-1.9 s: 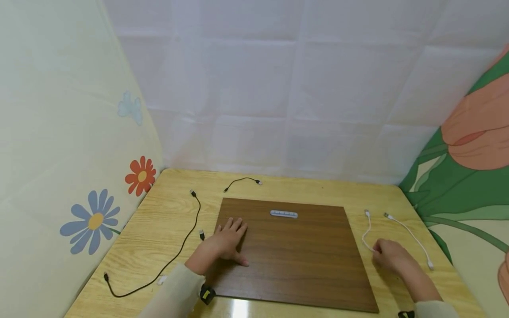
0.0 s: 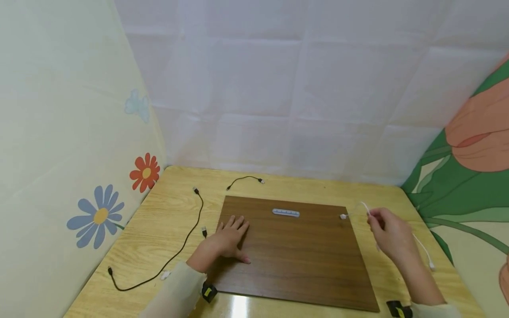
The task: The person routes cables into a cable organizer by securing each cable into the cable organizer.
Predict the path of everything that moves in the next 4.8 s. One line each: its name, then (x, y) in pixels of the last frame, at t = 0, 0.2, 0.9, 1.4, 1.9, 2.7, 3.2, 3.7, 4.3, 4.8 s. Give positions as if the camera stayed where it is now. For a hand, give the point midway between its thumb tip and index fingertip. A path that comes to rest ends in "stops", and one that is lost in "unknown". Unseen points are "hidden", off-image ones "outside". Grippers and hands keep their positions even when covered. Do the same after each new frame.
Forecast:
white USB cable: (366, 207) (361, 206) (345, 206) (333, 206) (325, 207) (312, 208) (302, 216) (293, 234) (292, 238) (295, 238)
right hand: (374, 218) (368, 217) (353, 216) (343, 218) (334, 219) (321, 221) (310, 228) (304, 248) (305, 256) (304, 256)

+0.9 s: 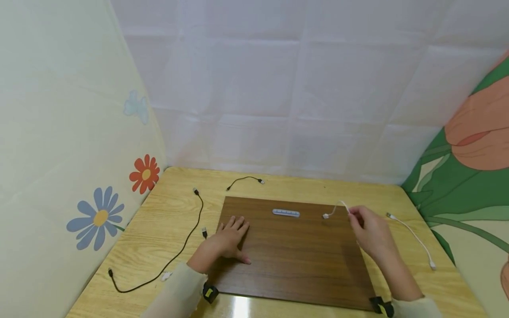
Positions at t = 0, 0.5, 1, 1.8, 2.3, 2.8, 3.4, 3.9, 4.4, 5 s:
white USB cable: (345, 206) (333, 205) (325, 207) (312, 208) (302, 216) (293, 234) (292, 238) stops
right hand: (353, 216) (343, 217) (334, 219) (321, 221) (310, 228) (304, 249) (305, 256) stops

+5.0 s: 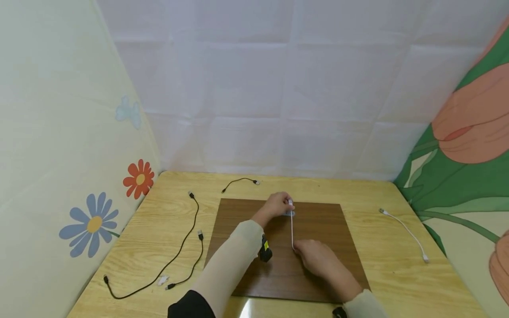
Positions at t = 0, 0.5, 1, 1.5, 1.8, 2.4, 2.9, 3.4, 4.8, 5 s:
white USB cable: (292, 236) (292, 235) (292, 234) (292, 234) (292, 237) (296, 242) (297, 246) (296, 249) stops
left hand: (296, 207) (296, 206) (296, 207) (296, 207) (296, 207) (296, 207) (296, 206) (296, 206) (281, 217) (273, 222)
right hand: (299, 256) (297, 254) (297, 252) (297, 252) (298, 254) (303, 260) (304, 269) (304, 276) (309, 277) (311, 276)

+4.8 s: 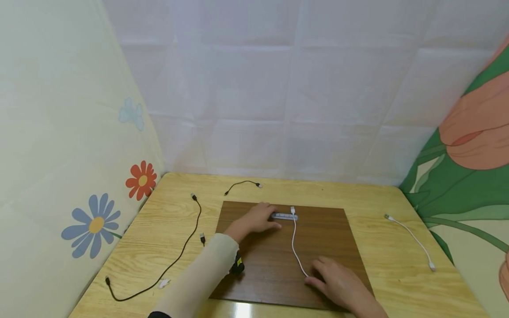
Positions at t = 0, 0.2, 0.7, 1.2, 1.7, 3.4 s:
left hand: (283, 220) (276, 225) (262, 240) (253, 250) (249, 254) unknown
right hand: (312, 283) (314, 282) (330, 276) (350, 268) (370, 258) unknown

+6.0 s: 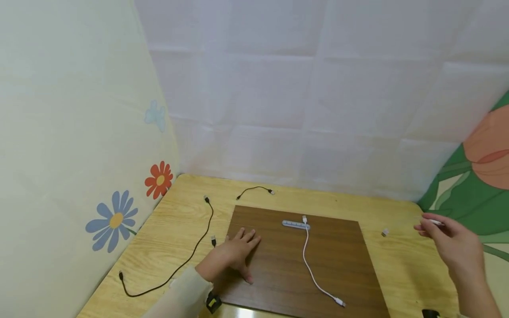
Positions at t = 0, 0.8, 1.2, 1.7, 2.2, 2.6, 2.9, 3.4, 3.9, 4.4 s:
white USB cable: (410, 224) (368, 220) (362, 230) (348, 229) (331, 230) (314, 234) (308, 234) (299, 232) (292, 234) (286, 236)
right hand: (425, 218) (385, 210) (373, 207) (354, 208) (334, 208) (318, 214) (312, 219) (306, 217) (298, 222) (290, 221)

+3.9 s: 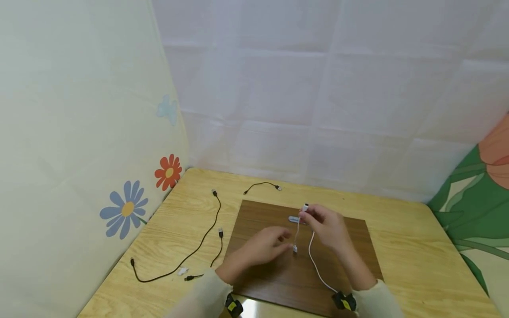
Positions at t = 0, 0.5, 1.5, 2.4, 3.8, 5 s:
white USB cable: (298, 229) (292, 231) (286, 223) (282, 216) (298, 224) (308, 231)
left hand: (295, 243) (297, 247) (293, 231) (291, 222) (302, 240) (304, 256)
right hand: (305, 218) (297, 216) (297, 228) (300, 235) (310, 203) (314, 211)

